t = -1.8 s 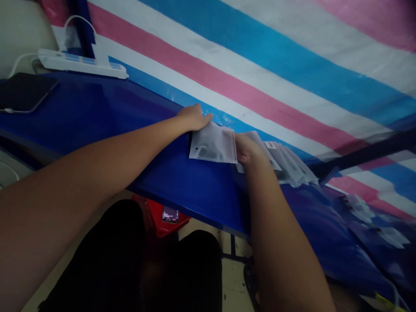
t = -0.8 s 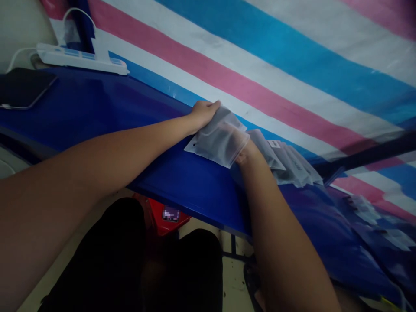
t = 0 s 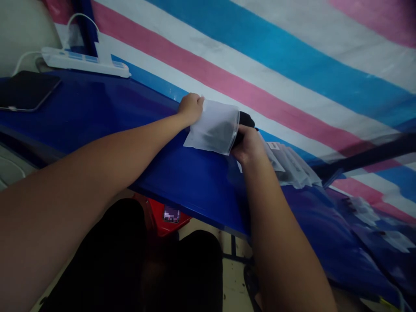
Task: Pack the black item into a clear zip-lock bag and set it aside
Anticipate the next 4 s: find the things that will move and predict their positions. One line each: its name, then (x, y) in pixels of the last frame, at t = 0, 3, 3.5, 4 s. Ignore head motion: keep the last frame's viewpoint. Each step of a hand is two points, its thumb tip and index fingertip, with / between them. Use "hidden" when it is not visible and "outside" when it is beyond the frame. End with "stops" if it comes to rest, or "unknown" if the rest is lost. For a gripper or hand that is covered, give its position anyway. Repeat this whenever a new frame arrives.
frosted zip-lock bag: (213, 127) (192, 132) stops
black folded fabric item: (237, 128) (219, 139) stops
right hand: (232, 126)/(233, 125) (222, 126)/(215, 130) (222, 126)/(216, 131) (227, 125)/(220, 128)

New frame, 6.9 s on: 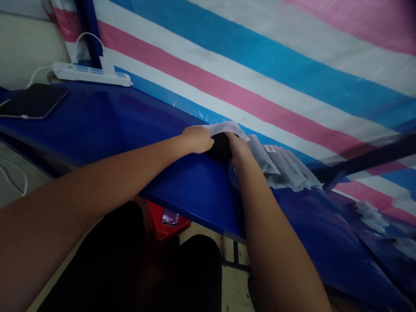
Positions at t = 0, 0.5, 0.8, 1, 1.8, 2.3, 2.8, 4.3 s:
frosted zip-lock bag: (220, 131) (224, 129) (227, 132) (222, 132) (221, 138) (215, 135) (209, 140) (205, 153)
black folded fabric item: (220, 146) (224, 142) (226, 141) (223, 140) (212, 140) (208, 137) (206, 142) hidden
left hand: (212, 141)/(206, 142) (209, 148)/(207, 145) (223, 154)/(219, 155) (235, 139)/(225, 146) (222, 117)/(215, 126) (225, 123)/(217, 124) (218, 129)/(217, 126) (209, 126)/(205, 129)

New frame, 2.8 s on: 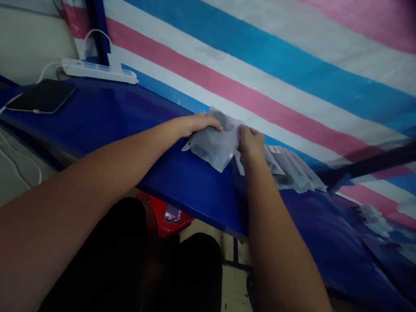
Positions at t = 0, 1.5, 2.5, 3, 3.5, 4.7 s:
frosted zip-lock bag: (214, 140) (210, 152) (198, 135) (199, 135) (201, 132) hidden
left hand: (224, 128)/(222, 125) (214, 125)/(210, 128) (201, 107)/(201, 104) (215, 133)/(211, 133) (215, 129)/(216, 133) unknown
right hand: (242, 124)/(240, 130) (220, 131)/(224, 139) (217, 143)/(218, 147) (218, 144)/(215, 145) unknown

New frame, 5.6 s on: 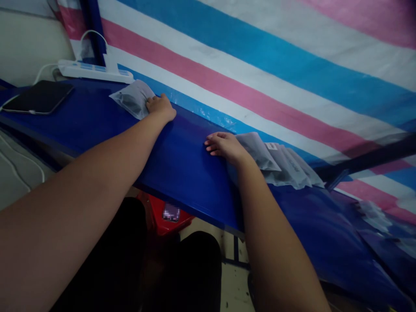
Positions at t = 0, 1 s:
frosted zip-lock bag with dark contents: (258, 152) (242, 152)
left hand: (177, 111)/(163, 99) (201, 124)/(203, 122)
right hand: (209, 139)/(207, 140) (234, 141)/(247, 135)

